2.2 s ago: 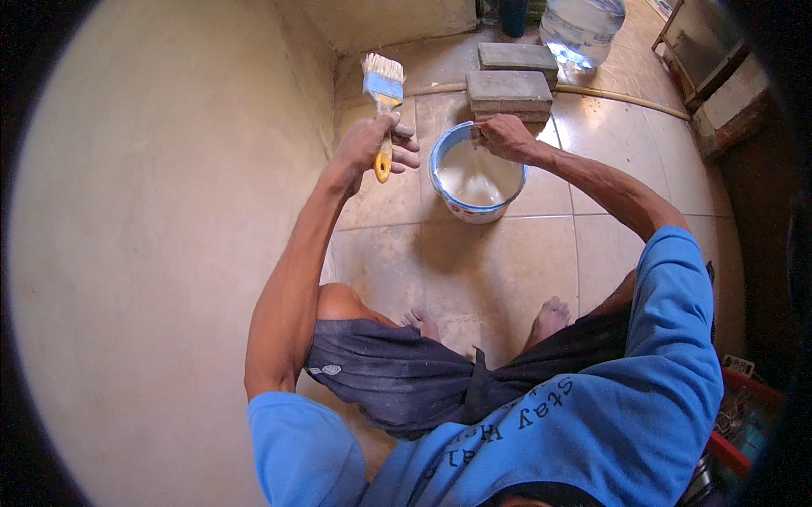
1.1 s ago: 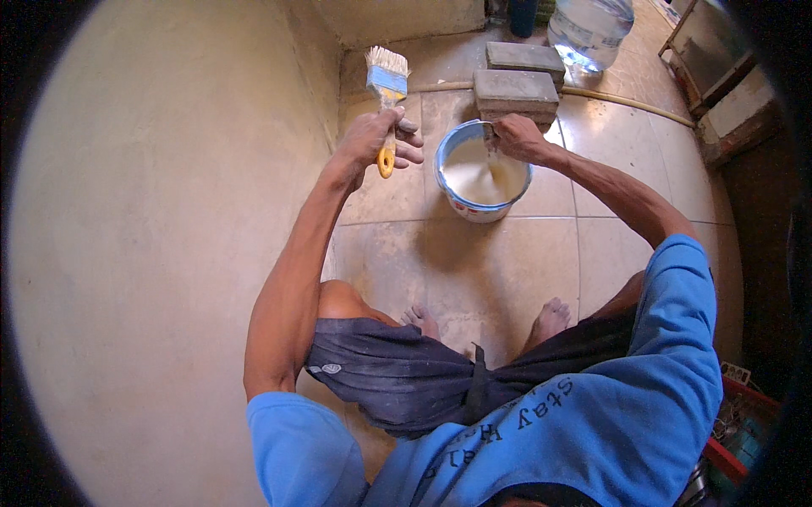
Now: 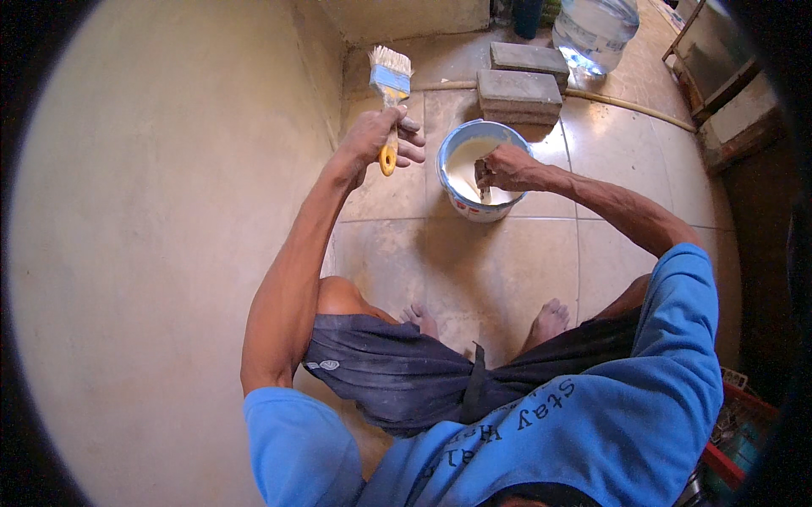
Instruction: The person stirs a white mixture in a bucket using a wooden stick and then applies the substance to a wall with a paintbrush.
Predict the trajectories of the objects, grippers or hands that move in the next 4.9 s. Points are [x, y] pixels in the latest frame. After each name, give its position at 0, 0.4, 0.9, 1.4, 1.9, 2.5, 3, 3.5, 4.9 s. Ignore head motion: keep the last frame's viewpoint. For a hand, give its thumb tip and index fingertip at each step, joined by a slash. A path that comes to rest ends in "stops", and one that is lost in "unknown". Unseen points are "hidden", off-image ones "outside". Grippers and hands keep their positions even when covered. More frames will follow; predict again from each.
wooden stirring stick: [483, 183] [476, 162] [476, 155] [480, 153] [485, 164] [478, 166] [492, 159] stops
right hand: [482, 176]/[486, 174] [479, 162]/[481, 159] [474, 145]/[475, 142] [481, 146]/[485, 143] [487, 161]/[488, 155] [481, 157]/[486, 150] [492, 155]/[495, 151] [489, 156]/[491, 158] [491, 157]/[499, 156]

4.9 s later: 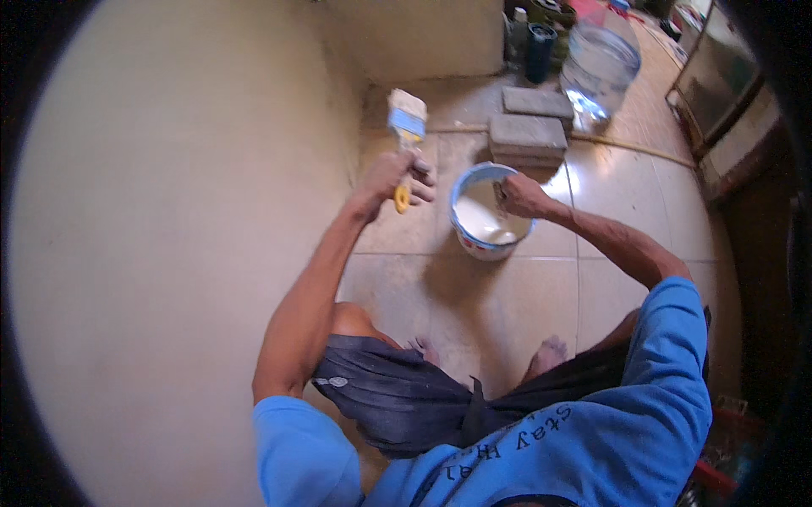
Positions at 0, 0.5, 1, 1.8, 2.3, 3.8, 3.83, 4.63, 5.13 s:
wooden stirring stick: [500, 203] [500, 204] [490, 187] [481, 203] [498, 193] [509, 194] [511, 193] [526, 161] [521, 169]
left hand: [416, 149]/[425, 173] [423, 144]/[430, 166] stops
right hand: [500, 197]/[507, 196] [504, 198]/[506, 195] [496, 180]/[499, 175] [483, 202]/[487, 196] [501, 182]/[503, 180] [508, 195]/[511, 192] [508, 191]/[512, 190] [540, 145]/[543, 139] [531, 159]/[533, 155]

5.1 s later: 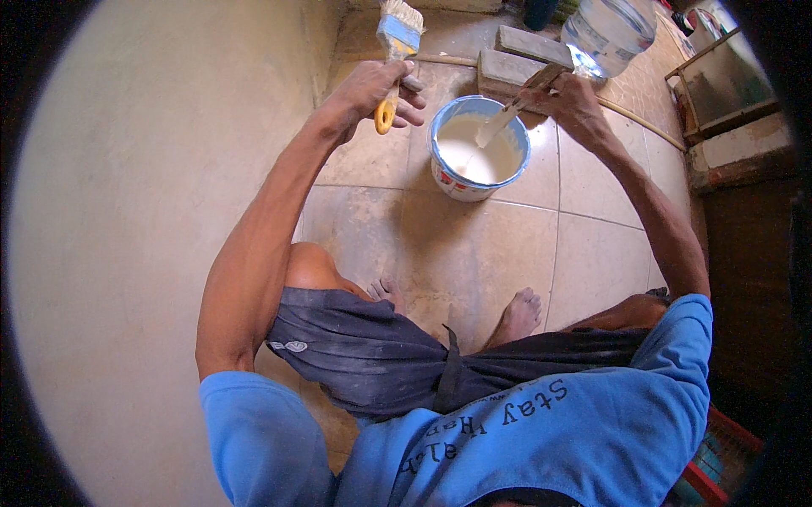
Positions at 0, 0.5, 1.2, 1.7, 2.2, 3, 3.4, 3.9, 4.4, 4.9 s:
paintbrush with yellow handle and blue band: [396, 51] [395, 52] [407, 78] [546, 211] [617, 334] [577, 389] [587, 376] [566, 367] [679, 426] hidden
wooden stirring stick: [514, 108] [481, 125] [493, 122] [493, 122] [493, 122] [493, 122] [493, 122] [490, 120] [455, 201] [417, 310]
white bucket with blue rim: [478, 148] [478, 148] [478, 148] [478, 148] [478, 148] [478, 148] [480, 148] [486, 127] [445, 229] [388, 373]
left hand: [410, 62]/[414, 88] [409, 62]/[415, 91] [418, 88]/[432, 109] [567, 236]/[566, 249] [426, 277]/[403, 262] [441, 153]/[430, 168] [426, 142]/[425, 163] [479, 148]/[481, 162] [442, 243]/[445, 257] [399, 357]/[402, 364]
right hand: [527, 99]/[528, 95] [487, 125]/[489, 113] [555, 142]/[550, 132] [594, 250]/[554, 270] [606, 398]/[595, 403] [568, 438]/[562, 437] [579, 429]/[573, 427] [575, 421]/[572, 397] [712, 463]/[691, 446] unknown

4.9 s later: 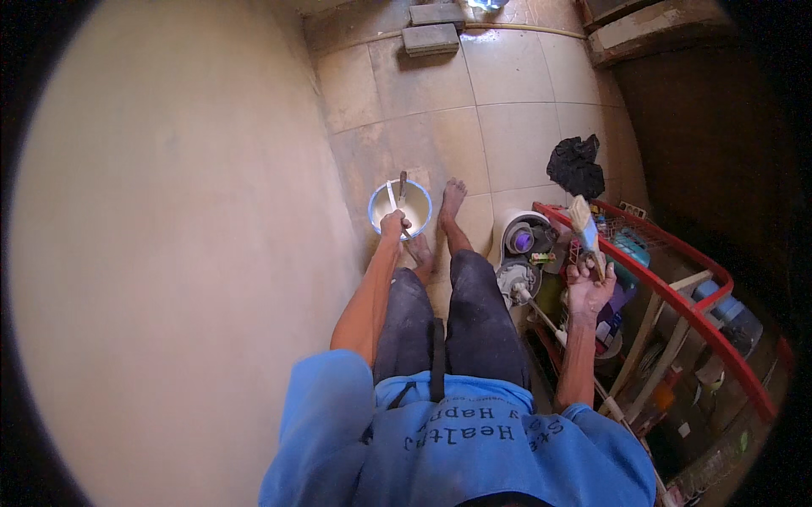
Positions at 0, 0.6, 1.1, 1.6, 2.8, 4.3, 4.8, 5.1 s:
paintbrush with yellow handle and blue band: [591, 243] [564, 245] [557, 265] [544, 274] [539, 279] [492, 282] [514, 240] [518, 240]
white bucket with blue rim: [400, 209] [400, 200] [405, 205] [406, 211] [400, 202] [390, 215] [390, 215] [383, 218]
left hand: [402, 210]/[404, 214] [405, 203]/[406, 206] [414, 220]/[411, 219] [413, 230]/[409, 232] [413, 218]/[412, 222] [337, 232]/[328, 229] [338, 226]/[335, 226] [337, 219]/[338, 220]
right hand: [612, 262]/[601, 253] [593, 267]/[577, 250] [594, 275]/[570, 268] [585, 284]/[552, 275] [588, 294]/[552, 285] [526, 287]/[504, 278] [536, 247]/[525, 234] [536, 248]/[527, 232]

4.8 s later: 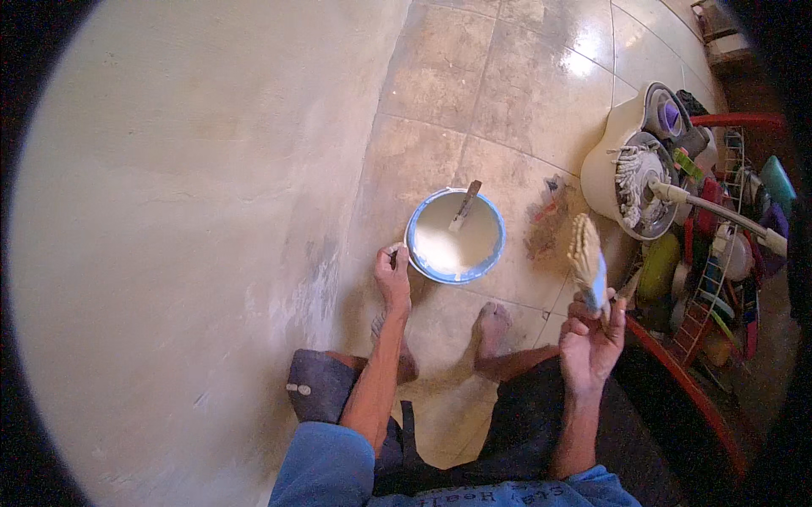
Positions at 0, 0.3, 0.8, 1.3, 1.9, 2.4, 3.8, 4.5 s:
paintbrush with yellow handle and blue band: [598, 294] [602, 297] [591, 369] [579, 344] [492, 262] [470, 231] [493, 245] [514, 244]
left hand: [402, 249]/[400, 247] [403, 239]/[405, 237] [476, 189]/[473, 175] [480, 180]/[476, 162] [421, 293]/[419, 290] [425, 304]/[422, 300] [416, 335]/[412, 330] [419, 330]/[412, 326]
right hand: [626, 306]/[612, 290] [624, 308]/[614, 291] [613, 377]/[609, 362] [601, 375]/[600, 346] [491, 266]/[499, 253] [466, 234]/[473, 225] [501, 251]/[501, 241] [535, 274]/[534, 253]

